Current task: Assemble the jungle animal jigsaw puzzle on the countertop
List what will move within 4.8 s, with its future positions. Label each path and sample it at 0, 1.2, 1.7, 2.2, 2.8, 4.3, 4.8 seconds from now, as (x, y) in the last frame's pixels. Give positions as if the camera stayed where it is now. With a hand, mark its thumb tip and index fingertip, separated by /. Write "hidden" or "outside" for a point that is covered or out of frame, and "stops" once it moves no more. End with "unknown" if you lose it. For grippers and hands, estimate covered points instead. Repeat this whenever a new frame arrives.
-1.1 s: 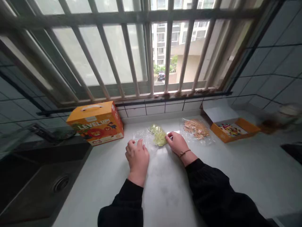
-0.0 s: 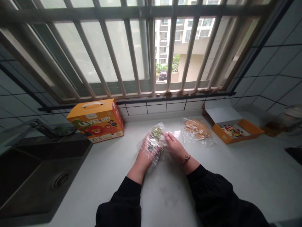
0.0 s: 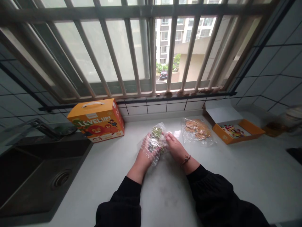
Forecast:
clear plastic bag: (153, 144) (154, 146) (154, 145) (167, 138) (182, 128) stops
stack of puzzle pieces: (156, 140) (157, 145) (151, 142) (144, 140) (146, 140) (155, 146) (154, 149)
left hand: (160, 147)/(150, 134) (161, 153)/(150, 137) unknown
right hand: (165, 135)/(161, 136) (165, 136)/(163, 140) (164, 136)/(166, 142) unknown

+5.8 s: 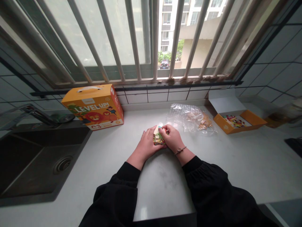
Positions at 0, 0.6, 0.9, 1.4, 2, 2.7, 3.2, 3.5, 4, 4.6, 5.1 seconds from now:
stack of puzzle pieces: (159, 137) (153, 128) (150, 127) stops
orange puzzle piece: hidden hidden hidden hidden (160, 156) (166, 166) stops
blue, yellow and grey puzzle piece: hidden hidden hidden hidden (150, 142) (148, 139) (142, 138) (139, 144) (137, 147) (136, 150) (135, 151)
yellow and grey puzzle piece: hidden hidden hidden hidden hidden (152, 158) (152, 158) (152, 158) (147, 153) (147, 149) (147, 149)
green and teal puzzle piece: hidden hidden hidden hidden hidden hidden (156, 153) (156, 153) (156, 153) (158, 150) (162, 147)
left hand: (164, 146)/(158, 126) (157, 130)/(150, 119) (152, 130)/(147, 121) (158, 141)/(156, 141) (159, 149)/(155, 144) (155, 145)/(152, 140) (149, 143)/(143, 138) (141, 146)/(137, 140) (149, 158)/(148, 149) (140, 155)/(140, 148) (141, 154)/(136, 144)
right hand: (159, 129)/(161, 132) (167, 122)/(168, 126) (170, 121)/(170, 125) (162, 134)/(166, 136) (171, 133)/(174, 136) (170, 136)/(173, 139) (171, 135)/(175, 139) (177, 133)/(178, 133) (175, 137)/(175, 134) (159, 155)/(159, 149) (162, 153)/(163, 146)

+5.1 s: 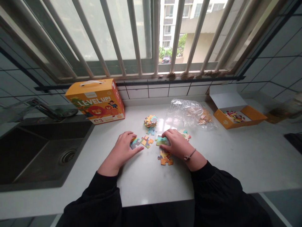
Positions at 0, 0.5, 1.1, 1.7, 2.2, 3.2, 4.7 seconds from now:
stack of puzzle pieces: (151, 122) (151, 122) (151, 122) (151, 122) (151, 122) (151, 122) (202, 151)
orange puzzle piece: (166, 158) (166, 158) (166, 158) (166, 158) (172, 164) (118, 151) (114, 148)
green and pink puzzle piece: (186, 135) (186, 135) hidden hidden (198, 133) stops
left hand: (141, 147)/(137, 138) (143, 146)/(141, 133) (146, 150)/(146, 139) (144, 144)/(143, 137) (170, 172)/(173, 160) (124, 156)/(126, 147) (138, 145)/(140, 136)
right hand: (161, 146)/(163, 139) (161, 145)/(161, 141) (177, 137)/(177, 131) (185, 140)/(183, 136) (194, 136)/(192, 131) (157, 134)/(160, 122) (195, 154)/(200, 145)

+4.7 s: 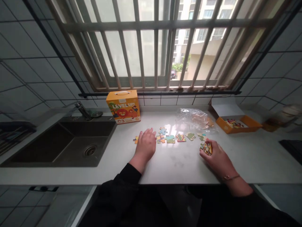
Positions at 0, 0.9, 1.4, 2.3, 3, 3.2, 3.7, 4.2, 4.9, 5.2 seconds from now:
stack of puzzle pieces: (206, 148) (202, 155) (201, 155) (200, 154) (201, 154) (201, 154) (199, 154) (183, 125) (189, 126) (193, 129)
orange puzzle piece: (136, 140) (142, 137) (143, 133) stops
yellow and grey puzzle piece: (160, 139) (160, 139) (161, 134) (154, 124) stops
red and green puzzle piece: (181, 137) (181, 137) (181, 137) (178, 129) (167, 121) stops
green and pink puzzle piece: (202, 136) (202, 136) (202, 136) (202, 136) (204, 136) (196, 135) (170, 130) stops
left hand: (154, 139)/(156, 133) (154, 145)/(145, 134) (165, 137)/(161, 129) (196, 146)/(197, 138) (202, 143)/(207, 140) (197, 145)/(199, 139) (172, 136)/(172, 131) (172, 128)/(174, 128) (182, 143)/(183, 145) (176, 138)/(176, 140)
right hand: (200, 150)/(204, 144) (200, 156)/(202, 147) (199, 155)/(201, 147) (199, 154)/(201, 147) (198, 155)/(201, 148) (199, 155)/(201, 148) (199, 156)/(197, 148) (181, 129)/(181, 123) (184, 127)/(186, 123) (188, 131)/(190, 126)

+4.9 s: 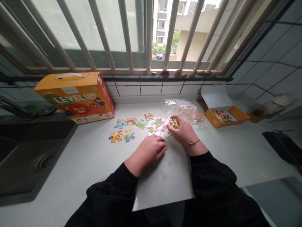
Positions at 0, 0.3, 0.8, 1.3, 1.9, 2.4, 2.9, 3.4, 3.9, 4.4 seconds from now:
stack of puzzle pieces: (174, 124) (180, 127) (196, 131) (193, 134) (200, 133) (195, 132) (184, 139) (192, 135) (199, 132) (206, 138)
blue and cream puzzle piece: hidden hidden (185, 133) (185, 133) (185, 133) (178, 127) stops
yellow puzzle piece: hidden hidden hidden hidden hidden hidden hidden hidden (190, 137) (193, 145)
left hand: (166, 148)/(167, 150) (159, 141)/(158, 143) (167, 145)/(170, 138) (181, 144)/(187, 134) (180, 142)/(183, 136) (180, 140)/(181, 131) (170, 140)/(175, 135) (178, 149)/(180, 137) (178, 143)/(179, 139) (172, 143)/(172, 143)
right hand: (168, 126)/(171, 120) (173, 130)/(176, 123) (189, 133)/(192, 126) (189, 138)/(189, 129) (197, 137)/(200, 131) (190, 135)/(193, 126) (180, 142)/(179, 132) (186, 137)/(186, 128) (196, 136)/(194, 126) (201, 139)/(200, 131)

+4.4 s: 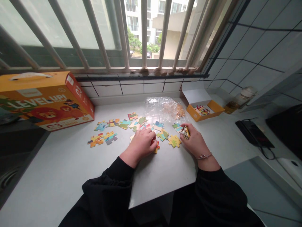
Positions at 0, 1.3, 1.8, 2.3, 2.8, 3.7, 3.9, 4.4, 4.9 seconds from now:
stack of puzzle pieces: (186, 132) (200, 121) (204, 119) (209, 124) (219, 126) (206, 127) hidden hidden hidden
left hand: (155, 142)/(155, 142) (161, 146)/(162, 144) stops
right hand: (181, 134)/(181, 127) (196, 118)/(195, 120) (200, 116)/(199, 118) (205, 121)/(206, 122) (214, 121)/(217, 123) (199, 127)/(203, 126) (201, 134)/(204, 132) (198, 135)/(198, 131) (197, 131)/(199, 127)

